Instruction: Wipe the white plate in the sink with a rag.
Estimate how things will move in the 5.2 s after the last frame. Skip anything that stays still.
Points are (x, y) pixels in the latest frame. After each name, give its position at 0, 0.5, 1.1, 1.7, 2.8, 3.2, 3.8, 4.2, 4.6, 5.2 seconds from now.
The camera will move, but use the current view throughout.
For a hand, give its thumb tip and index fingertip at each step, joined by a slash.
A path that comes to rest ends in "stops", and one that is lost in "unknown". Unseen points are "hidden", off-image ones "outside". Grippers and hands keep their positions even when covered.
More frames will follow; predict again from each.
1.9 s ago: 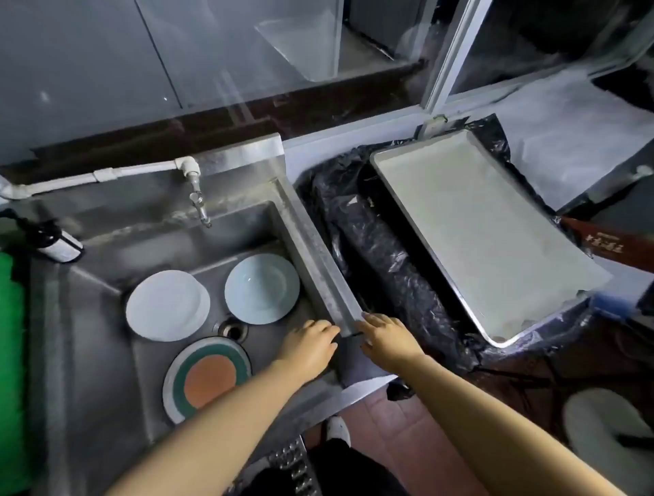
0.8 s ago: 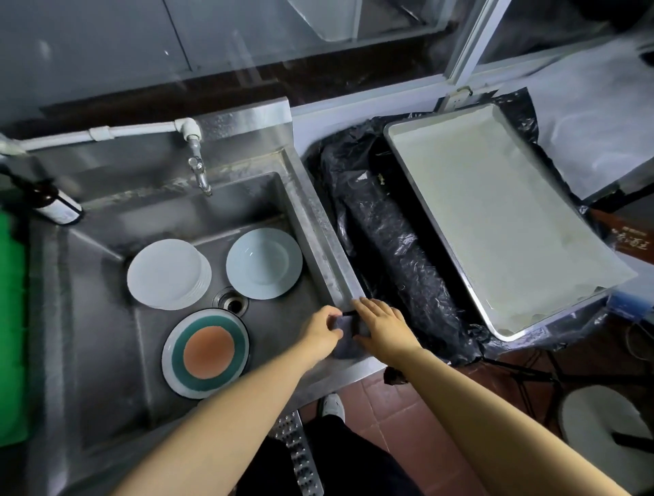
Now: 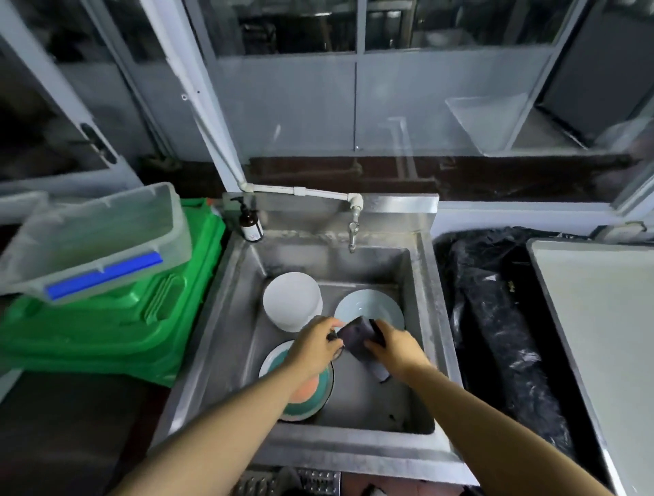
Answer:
dark gray rag: (363, 345) (335, 327) (321, 313) (310, 311) (312, 306) (328, 303) (345, 302) (304, 307) (304, 304) (319, 288)
white plate: (291, 300) (291, 300) (291, 300) (293, 300) (291, 300) (297, 294) (307, 300) (313, 304) (323, 309) (316, 321)
left hand: (336, 344)/(339, 328) (279, 312)/(280, 305) (284, 298)/(282, 284) (277, 295)/(275, 287) (267, 287)/(268, 283) (275, 279)/(277, 274) (280, 285)/(281, 281) (286, 297)/(287, 288) (285, 298)/(295, 288) (282, 301)/(288, 293)
right hand: (366, 343)/(372, 332) (338, 319)/(342, 308) (323, 307)/(328, 301) (315, 302)/(318, 302) (320, 299)/(320, 298) (334, 295)/(336, 294) (351, 292)/(351, 290) (294, 322)/(303, 304) (301, 322)/(305, 299) (318, 300)/(319, 281)

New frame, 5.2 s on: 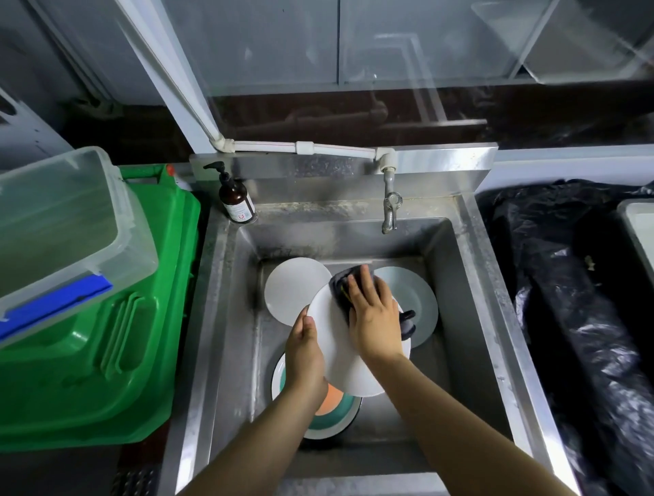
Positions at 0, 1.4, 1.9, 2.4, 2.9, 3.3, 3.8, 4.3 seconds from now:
dark gray rag: (353, 291) (344, 328) (348, 326) (346, 338) (357, 337) (368, 325) (328, 303) (344, 301)
white plate: (354, 337) (361, 311) (358, 313) (353, 313) (341, 314) (336, 326) (359, 338) (350, 351)
left hand: (305, 317)/(310, 302) (313, 299)/(326, 291) (308, 296)/(317, 289) (302, 300)/(312, 293) (289, 303)/(297, 295) (282, 310)/(290, 302) (307, 316)/(319, 311) (302, 318)/(308, 310)
right hand: (353, 308)/(351, 281) (336, 353)/(336, 325) (352, 354)/(343, 321) (350, 367)/(338, 331) (367, 366)/(349, 333) (383, 353)/(363, 325) (335, 327)/(318, 304) (353, 328)/(335, 300)

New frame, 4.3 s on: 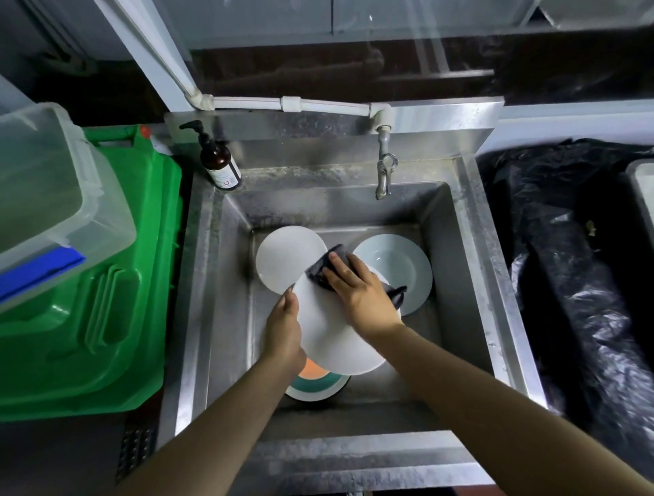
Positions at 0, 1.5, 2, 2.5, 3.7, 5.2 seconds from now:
dark gray rag: (335, 270) (366, 316) (380, 285) (341, 284) (343, 324) (318, 312)
white plate: (341, 320) (337, 312) (350, 329) (344, 339) (335, 298) (325, 290)
left hand: (291, 288)/(298, 280) (323, 287)/(321, 289) (338, 302)/(340, 301) (317, 292)/(331, 293) (289, 266)/(313, 281) (279, 271)/(314, 283)
right hand: (345, 298)/(326, 269) (380, 341)/(361, 304) (372, 279)/(371, 257) (336, 297)/(335, 275) (352, 341)/(330, 334) (319, 328)/(304, 308)

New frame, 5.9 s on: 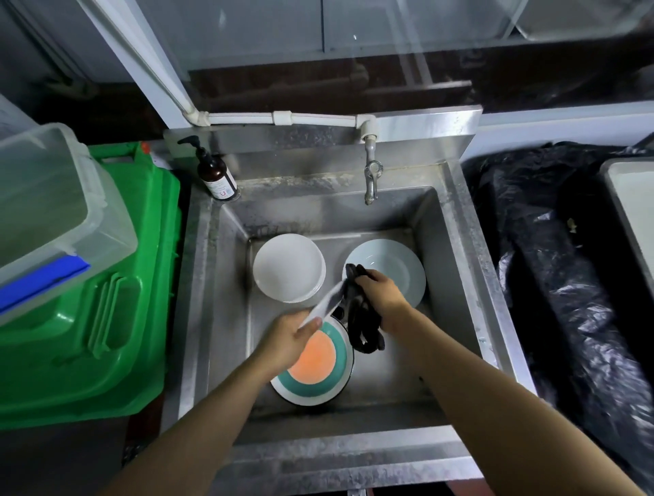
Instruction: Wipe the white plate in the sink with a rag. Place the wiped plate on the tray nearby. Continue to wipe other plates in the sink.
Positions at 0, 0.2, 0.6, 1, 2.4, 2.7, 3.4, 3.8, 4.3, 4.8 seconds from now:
dark gray rag: (361, 310) (370, 319) (402, 320) (495, 317) outside outside (560, 278) (389, 315) (334, 298) (329, 287)
white plate: (325, 305) (315, 306) (352, 289) (427, 265) (627, 227) (633, 226) (649, 218) stops
left hand: (320, 317)/(324, 313) (328, 339)/(340, 314) (336, 313)/(329, 287) (382, 262)/(379, 260) (634, 201)/(626, 194) (639, 204)/(630, 193) (493, 242)/(494, 240) (312, 279)/(316, 285) (272, 280)/(269, 272) (268, 272)/(260, 262)
right hand: (358, 281)/(352, 283) (351, 293)/(361, 291) (391, 296)/(396, 285) (494, 288)/(503, 274) outside outside (575, 240)/(574, 249) (390, 285)/(392, 282) (327, 274)/(331, 274) (316, 270)/(320, 270)

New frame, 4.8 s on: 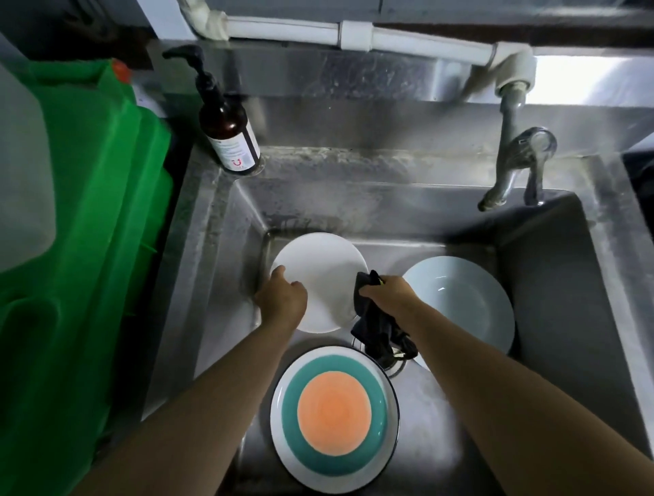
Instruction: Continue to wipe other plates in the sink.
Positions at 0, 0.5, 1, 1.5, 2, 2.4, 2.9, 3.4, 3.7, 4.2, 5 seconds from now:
dark gray rag: (377, 322) (380, 325) (422, 352) (474, 381) (431, 401) (424, 355) (425, 354) (436, 357) (451, 352) (430, 408) (406, 390)
white plate: (319, 281) (319, 282) (350, 299) (414, 364) (441, 393) (429, 404) (431, 398) (426, 373) (419, 356) (408, 337) (431, 393)
left hand: (289, 284)/(279, 267) (287, 279)/(274, 267) (300, 279)/(311, 273) (354, 325)/(368, 334) (380, 339)/(398, 329) (368, 339)/(394, 343) (376, 336)/(391, 326) (356, 318)/(375, 302) (344, 304)/(370, 292) (326, 292)/(335, 273) (348, 338)/(373, 318)
right hand: (361, 293)/(364, 293) (363, 298)/(362, 293) (405, 322)/(402, 315) (462, 342)/(476, 322) (414, 435)/(412, 389) (422, 383)/(422, 343) (420, 378)/(421, 340) (430, 386)/(432, 346) (448, 384)/(446, 346) (431, 443)/(422, 406) (397, 408)/(374, 367)

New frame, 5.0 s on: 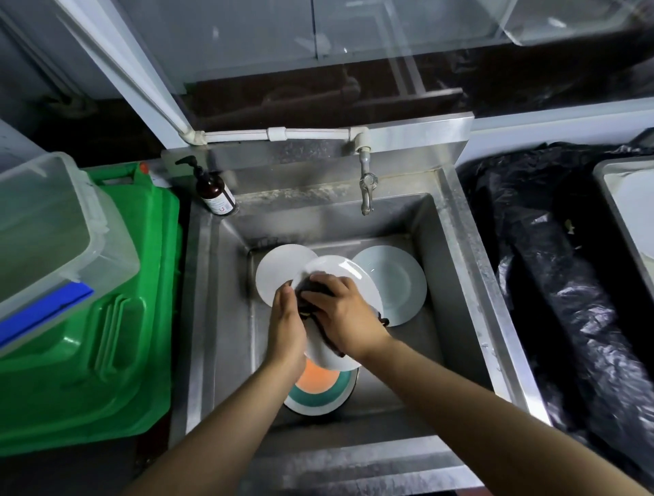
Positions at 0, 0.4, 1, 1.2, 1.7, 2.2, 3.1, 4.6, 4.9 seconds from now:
dark gray rag: (315, 302) (320, 329) (333, 298) (340, 304) (350, 302) (383, 317) (337, 318) (320, 332) (305, 301)
white plate: (339, 311) (328, 312) (329, 318) (322, 306) (318, 302) (308, 295) (318, 292) (297, 299) (314, 320)
left hand: (287, 285)/(300, 276) (282, 288)/(291, 280) (281, 291)/(287, 284) (277, 283)/(282, 277) (275, 281)/(278, 278) (257, 281)/(265, 281) (288, 262)/(321, 276) (263, 273)/(312, 284) (283, 288)/(317, 288)
right hand: (310, 308)/(301, 296) (317, 339)/(308, 325) (333, 291)/(325, 283) (340, 307)/(335, 296) (352, 302)/(346, 295) (390, 287)/(385, 295) (330, 342)/(331, 304) (319, 331)/(317, 313) (305, 298)/(297, 286)

